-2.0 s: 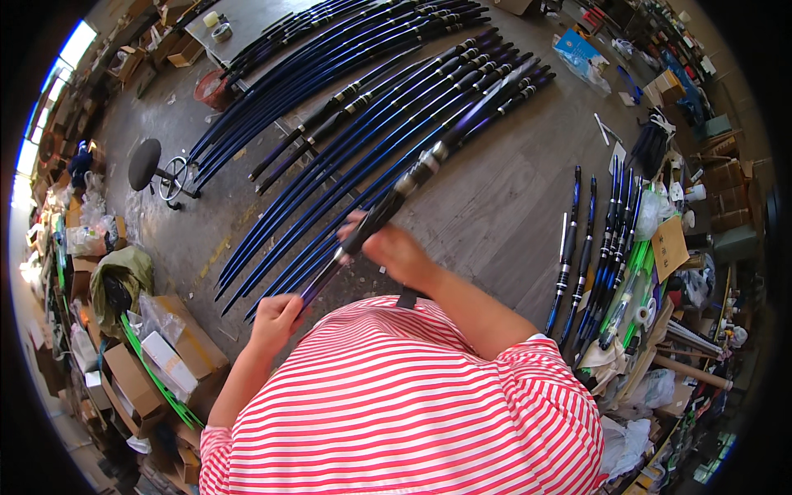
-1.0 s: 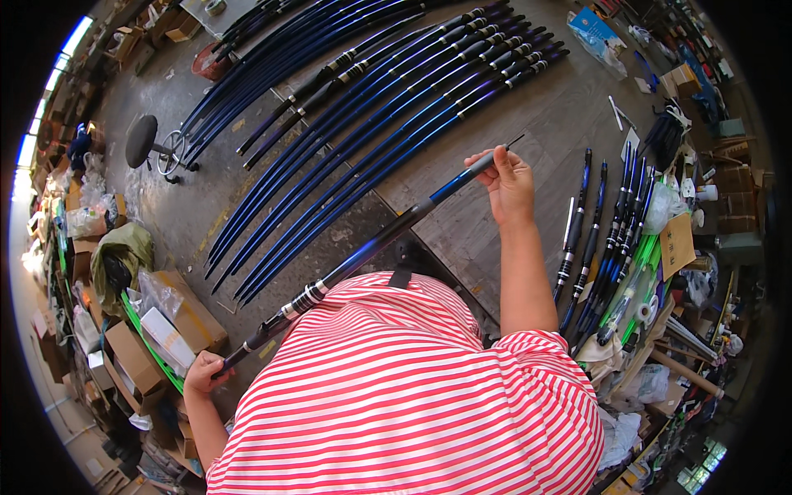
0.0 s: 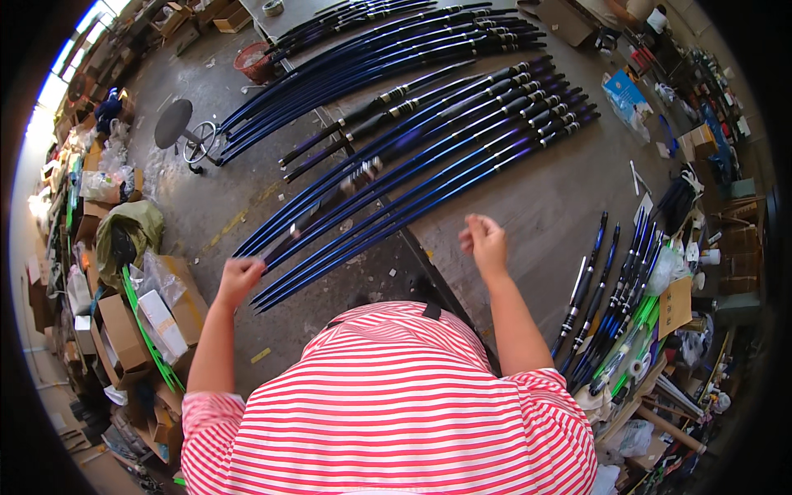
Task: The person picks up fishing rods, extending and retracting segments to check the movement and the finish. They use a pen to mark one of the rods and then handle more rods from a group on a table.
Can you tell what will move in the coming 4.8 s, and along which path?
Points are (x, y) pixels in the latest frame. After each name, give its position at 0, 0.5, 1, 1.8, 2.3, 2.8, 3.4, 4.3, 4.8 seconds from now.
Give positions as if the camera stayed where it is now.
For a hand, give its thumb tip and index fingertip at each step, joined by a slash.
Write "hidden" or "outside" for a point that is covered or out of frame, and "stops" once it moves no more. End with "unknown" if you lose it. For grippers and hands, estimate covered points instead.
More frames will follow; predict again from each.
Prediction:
blue and black telescopic fishing rod: (371, 170) (381, 106) stops
blue and black telescopic fishing rod: (433, 204) (433, 204) (433, 204) (445, 227) (471, 228) (492, 161) (405, 261) (392, 290) (393, 290)
left hand: (261, 264)/(258, 276) (305, 155)/(296, 154) (316, 289)/(303, 277) (266, 355)/(259, 342) (281, 344)/(274, 338) (302, 273)/(327, 295) (270, 336)/(267, 353) (234, 368)/(241, 377) (234, 365)/(240, 375)
right hand: (470, 218)/(465, 223) (461, 252)/(464, 252) (478, 234)/(477, 236) (544, 156)/(526, 151) (581, 154)/(565, 153) (462, 207)/(411, 222) (544, 202)/(513, 187) (527, 211)/(520, 205) (532, 209)/(526, 212)

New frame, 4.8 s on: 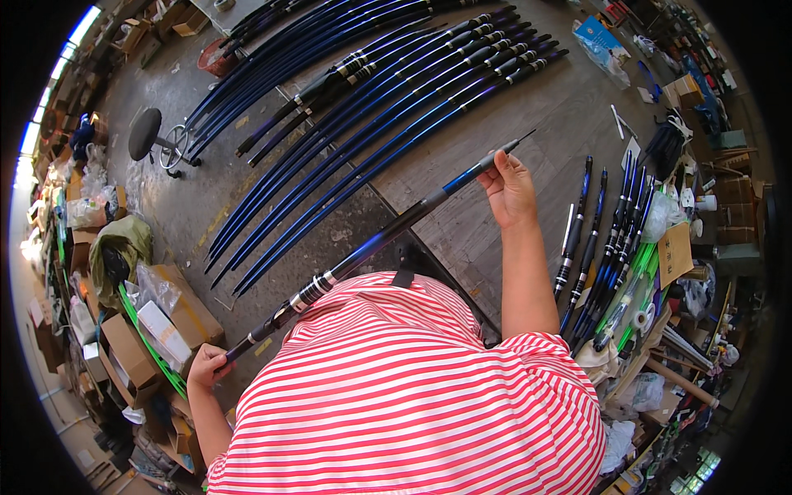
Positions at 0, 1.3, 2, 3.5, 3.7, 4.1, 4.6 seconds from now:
blue and black telescopic fishing rod: (359, 255) (382, 313) (534, 251) (560, 250) stops
blue and black telescopic fishing rod: (398, 150) (398, 150) (398, 150) (406, 182) (407, 187) (444, 172) (434, 180)
left hand: (222, 358)/(231, 367) (187, 242)/(188, 246) (310, 165)/(321, 159) (280, 322)/(275, 318) (277, 322)/(275, 313) (296, 333)/(281, 342) (260, 324)/(250, 328)
right hand: (502, 152)/(496, 157) (503, 363)/(497, 344) (492, 359)/(500, 351) (485, 102)/(473, 103) (504, 98)/(490, 96) (554, 69)/(535, 74) (623, 61)/(602, 64)

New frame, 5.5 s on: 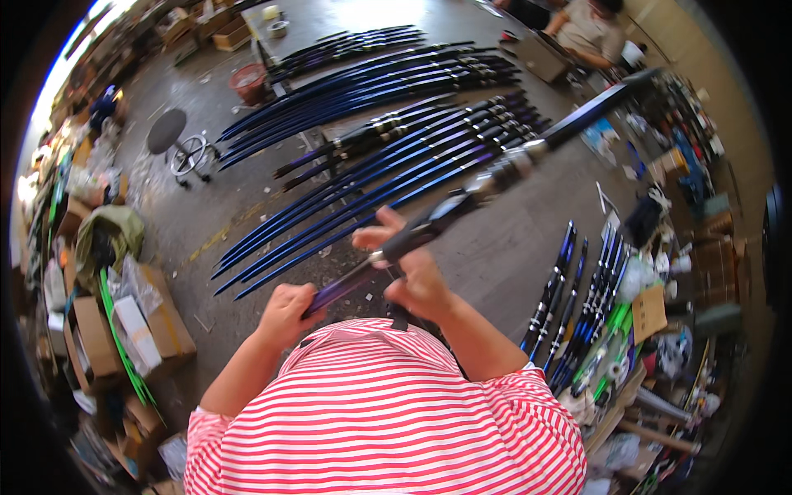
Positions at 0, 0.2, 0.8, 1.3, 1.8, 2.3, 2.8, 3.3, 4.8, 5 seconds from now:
blue and black telescopic fishing rod: (495, 177) (403, 244) (360, 289) (361, 287) (360, 285) (378, 321) (415, 314) (528, 312) stops
left hand: (315, 297)/(320, 315) (265, 320)/(264, 345) (228, 354)/(224, 375) (212, 357)/(207, 375) (210, 355)/(214, 373) (182, 293)/(172, 303) (366, 117)/(374, 110) (365, 250)/(368, 246) (471, 369)/(467, 365) (477, 375)/(471, 370)
right hand: (393, 288)/(382, 214) (500, 210)/(473, 190) (464, 229)/(450, 222) (497, 215)/(488, 215) (491, 210)/(489, 216) (512, 321)/(495, 311) (459, 407)/(455, 400) (490, 394)/(480, 379) (492, 417)/(473, 410) (485, 417)/(478, 415)

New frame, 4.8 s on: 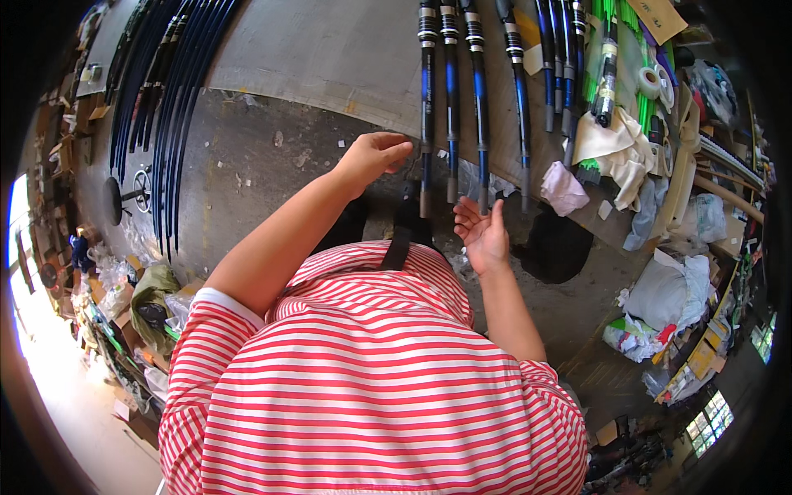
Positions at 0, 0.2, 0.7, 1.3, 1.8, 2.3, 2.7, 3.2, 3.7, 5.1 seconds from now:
collapsed blue and black fishing rod: (474, 35) (474, 35) (474, 35) (474, 35) (474, 35) (474, 35) (474, 35) (483, 25) outside (171, 33)
collapsed blue and black fishing rod: (512, 43) (512, 43) (512, 43) (512, 43) (508, 41) (505, 40) (511, 17) stops
left hand: (408, 145)/(409, 144) (423, 149)/(421, 147) (427, 147)/(423, 147) (318, 191)/(323, 193) (317, 200)/(322, 202) (320, 203)/(325, 205) (314, 209)/(320, 211) (307, 209)/(315, 211) (256, 146)/(257, 130) (130, 142)/(129, 153)
right hand: (498, 200)/(464, 200) (482, 205)/(472, 206) (466, 210)/(473, 206) (532, 197)/(514, 192) (510, 203)/(516, 203) (517, 206)/(521, 206) (489, 237)/(486, 239) (500, 179)/(478, 192) (513, 126)/(474, 136) outside

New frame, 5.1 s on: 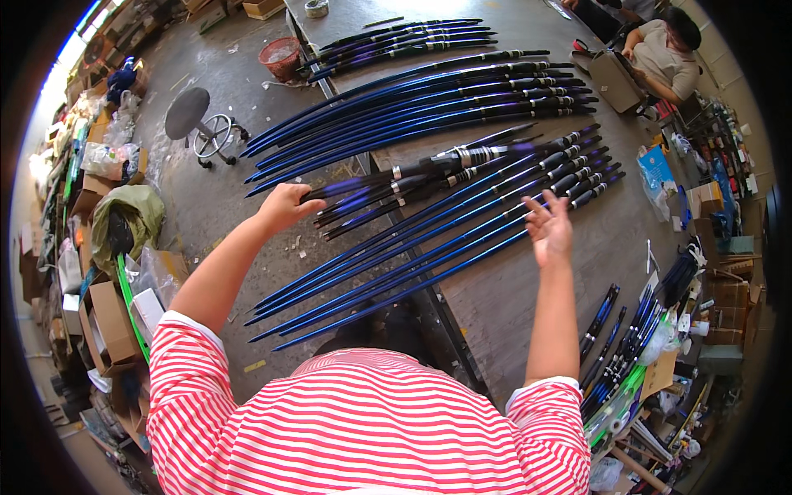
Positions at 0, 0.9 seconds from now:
collapsed blue and black fishing rod: (452, 161) (430, 140)
left hand: (323, 206)/(304, 205) (327, 333)/(321, 313)
right hand: (565, 197)/(544, 191) (524, 227)/(527, 243)

